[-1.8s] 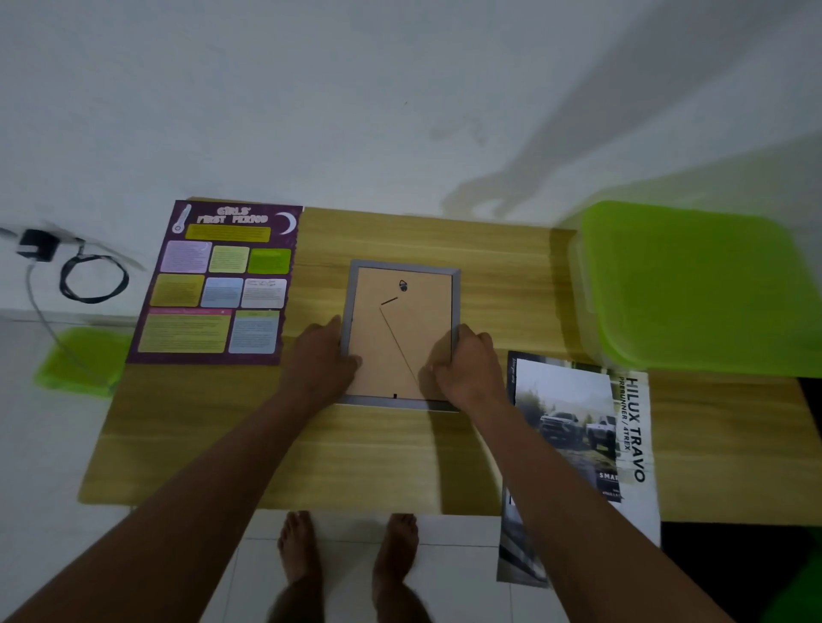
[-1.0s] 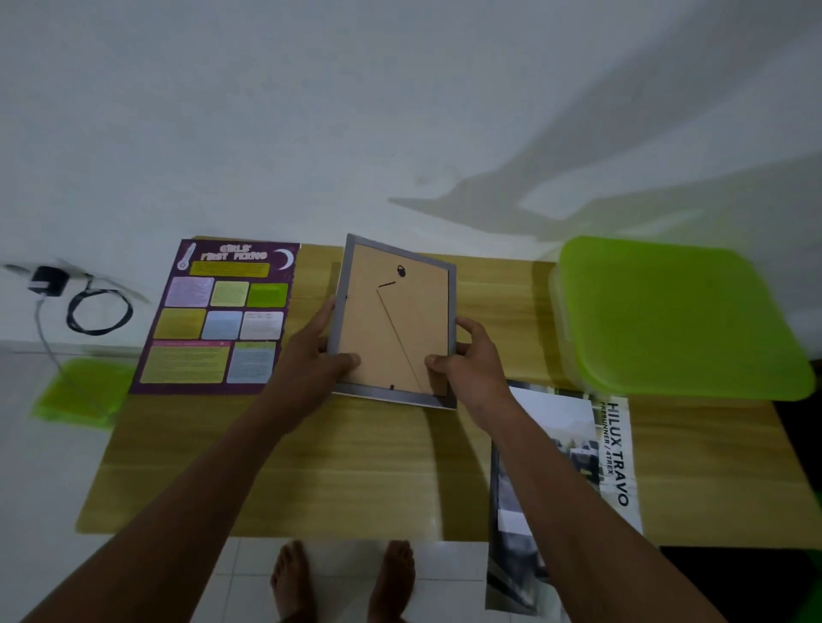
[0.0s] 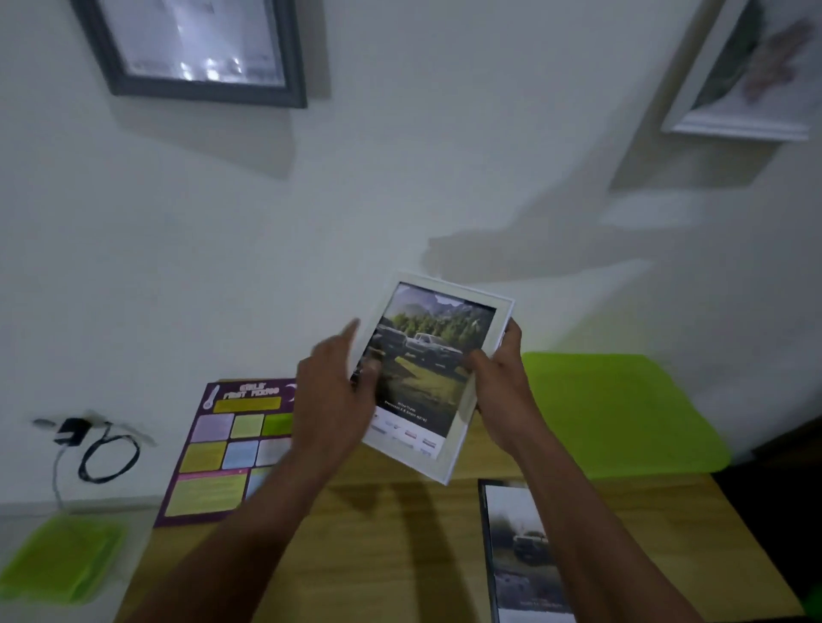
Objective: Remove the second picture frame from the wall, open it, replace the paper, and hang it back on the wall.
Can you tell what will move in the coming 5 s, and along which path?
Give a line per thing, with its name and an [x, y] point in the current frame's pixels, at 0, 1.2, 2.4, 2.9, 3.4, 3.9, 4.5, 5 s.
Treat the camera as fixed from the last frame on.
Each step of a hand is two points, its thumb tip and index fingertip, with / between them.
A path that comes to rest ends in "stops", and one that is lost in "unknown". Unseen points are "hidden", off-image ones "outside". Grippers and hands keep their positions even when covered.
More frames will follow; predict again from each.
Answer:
small picture frame with truck photo: [421, 372] outside outside outside outside outside outside outside
left hand: [374, 354]/[357, 315] outside outside outside outside outside outside outside
right hand: [472, 351]/[490, 306] outside outside outside outside outside outside outside

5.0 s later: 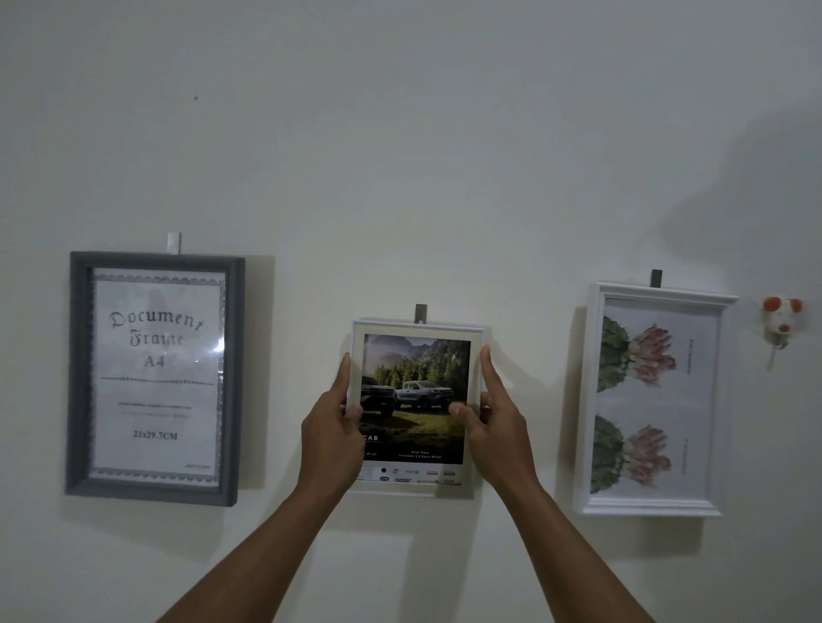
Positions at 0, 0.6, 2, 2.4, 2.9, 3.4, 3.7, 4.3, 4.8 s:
small picture frame with truck photo: [414, 407] [419, 388] [419, 392] [416, 396] [415, 405] [419, 416] [417, 409] [421, 382] [423, 373]
left hand: [352, 409]/[342, 353] [356, 389]/[346, 334] [359, 395]/[348, 354] [357, 396]/[345, 359] [355, 404]/[344, 366] [359, 408]/[354, 377] [354, 379]/[373, 391] [362, 345]/[377, 348] [367, 343]/[356, 298]
right hand: [455, 398]/[486, 342] [461, 378]/[497, 324] [464, 390]/[487, 351] [460, 392]/[494, 353] [458, 401]/[492, 362] [463, 412]/[488, 369] [465, 400]/[485, 356] [481, 348]/[465, 355] [482, 349]/[494, 303]

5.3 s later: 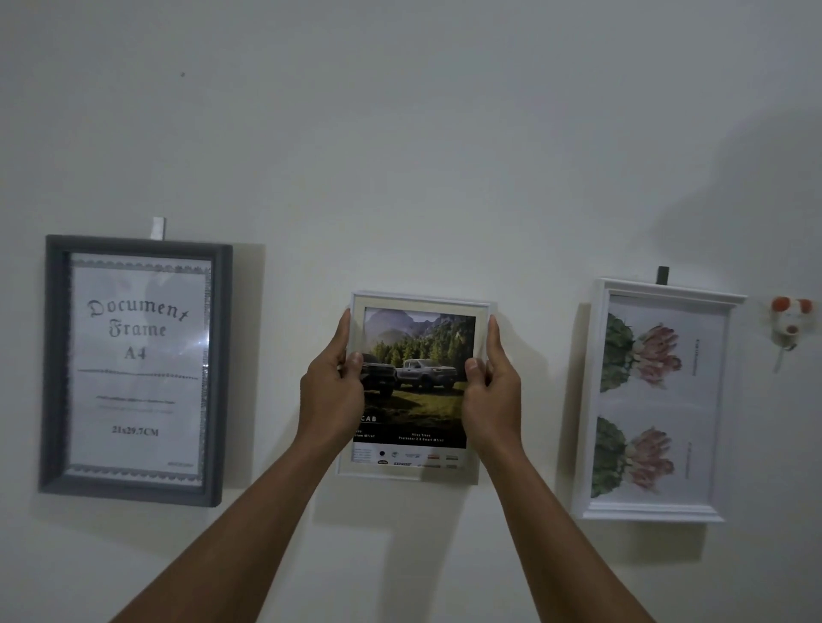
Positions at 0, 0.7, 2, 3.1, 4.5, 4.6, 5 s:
left hand: [356, 352]/[344, 306] [353, 358]/[340, 313] [353, 361]/[340, 315] [362, 369]/[341, 332] stops
right hand: [472, 362]/[495, 316] [473, 366]/[488, 335] [464, 382]/[490, 345] [468, 385]/[493, 347] stops

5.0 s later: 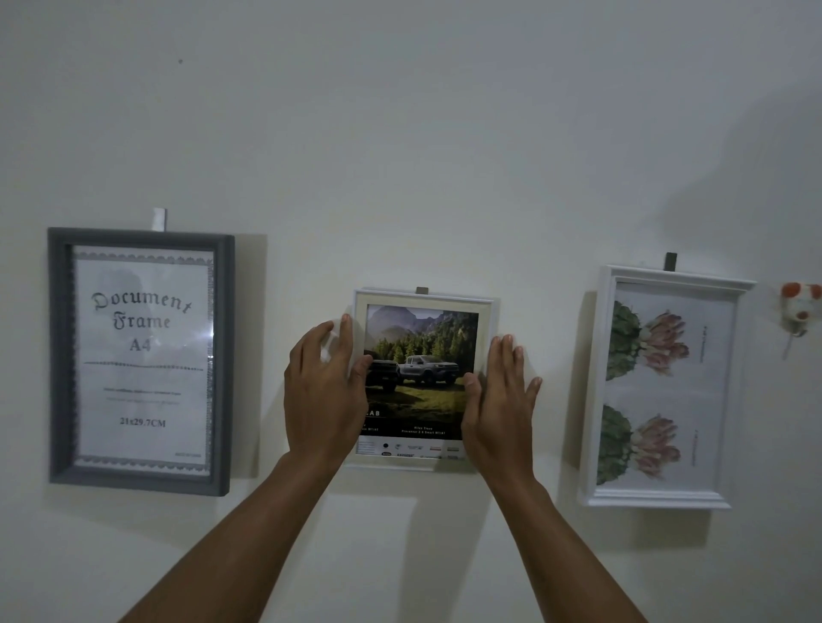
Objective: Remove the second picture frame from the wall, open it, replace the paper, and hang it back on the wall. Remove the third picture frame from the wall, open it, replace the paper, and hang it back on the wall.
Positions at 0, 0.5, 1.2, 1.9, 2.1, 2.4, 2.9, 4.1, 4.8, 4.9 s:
white picture frame: [668, 387] [668, 387] [668, 387] [668, 387] [670, 385] [668, 383] [686, 388] outside outside outside
paper with cactus flower print: [668, 387] [668, 387] [668, 387] [668, 387] [670, 385] [668, 383] [686, 388] outside hidden hidden
left hand: [363, 355]/[341, 321] [369, 355]/[340, 317] [405, 375]/[391, 341] [613, 423]/[583, 395] [610, 410]/[585, 380] [602, 409]/[594, 359] [590, 400]/[582, 333] outside outside outside
right hand: [476, 375]/[501, 337] [474, 374]/[502, 337] [505, 386]/[528, 349] [711, 440]/[739, 417] [722, 428]/[754, 410] [723, 434]/[735, 411] [773, 444]/[794, 377] outside outside outside

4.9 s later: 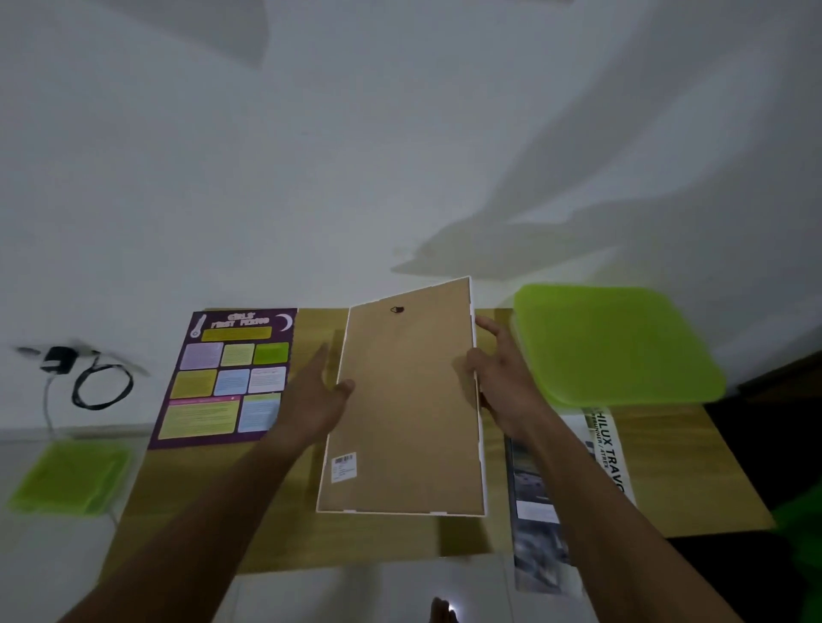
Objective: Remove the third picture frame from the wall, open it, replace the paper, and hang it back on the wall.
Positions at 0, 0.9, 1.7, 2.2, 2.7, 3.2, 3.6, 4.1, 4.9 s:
brown backing board: [406, 401] [394, 408] [394, 406] [393, 408] [395, 407] [398, 409] [395, 407] [392, 399] [428, 376]
left hand: [354, 379]/[332, 341] [357, 400]/[341, 379] [370, 489]/[326, 408] [366, 496]/[326, 412] [368, 494]/[326, 409] [370, 438]/[338, 393] [366, 438]/[334, 395] [364, 434]/[332, 395] [392, 387]/[369, 326]
right hand: [467, 361]/[468, 321] [444, 391]/[445, 375] [403, 364]/[409, 349] [392, 339]/[393, 345] [396, 334]/[399, 338] [401, 337]/[402, 338] [397, 337]/[397, 341] [424, 373]/[445, 338] [473, 356]/[491, 321]

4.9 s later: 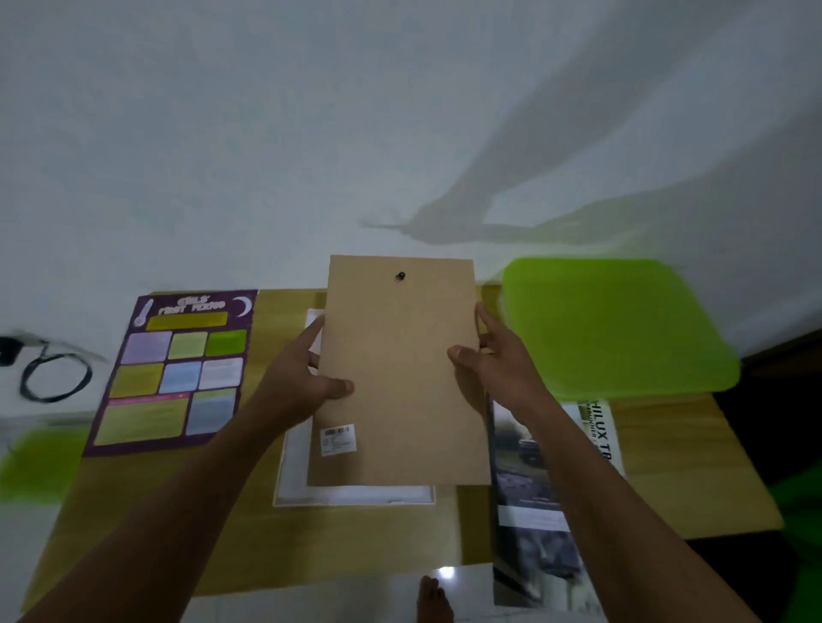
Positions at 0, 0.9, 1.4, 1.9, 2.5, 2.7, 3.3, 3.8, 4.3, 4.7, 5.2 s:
brown backing board: [401, 369] [581, 335] [584, 340] [596, 333] stops
paper with cactus flower print: hidden [362, 399] [362, 399] [362, 399] [362, 399] [362, 399] [347, 384] [356, 375] [352, 378] [325, 412] [398, 485]
left hand: [354, 385]/[328, 313] [572, 344]/[531, 298] [562, 336]/[542, 311] [414, 354]/[393, 329] [311, 443]/[292, 424] [310, 444]/[289, 424] [302, 431]/[280, 404] [305, 427]/[281, 404] [298, 400]/[289, 392] [308, 393]/[315, 365] [333, 450]/[317, 404]
right hand: [452, 346]/[475, 304] [631, 328]/[647, 329] [636, 334]/[642, 339] [493, 339]/[505, 337] [389, 426]/[424, 404] [393, 421]/[414, 399] [404, 388]/[403, 383] [410, 372]/[408, 364] [409, 379]/[406, 363] [326, 318]/[345, 320] [500, 468]/[501, 408]

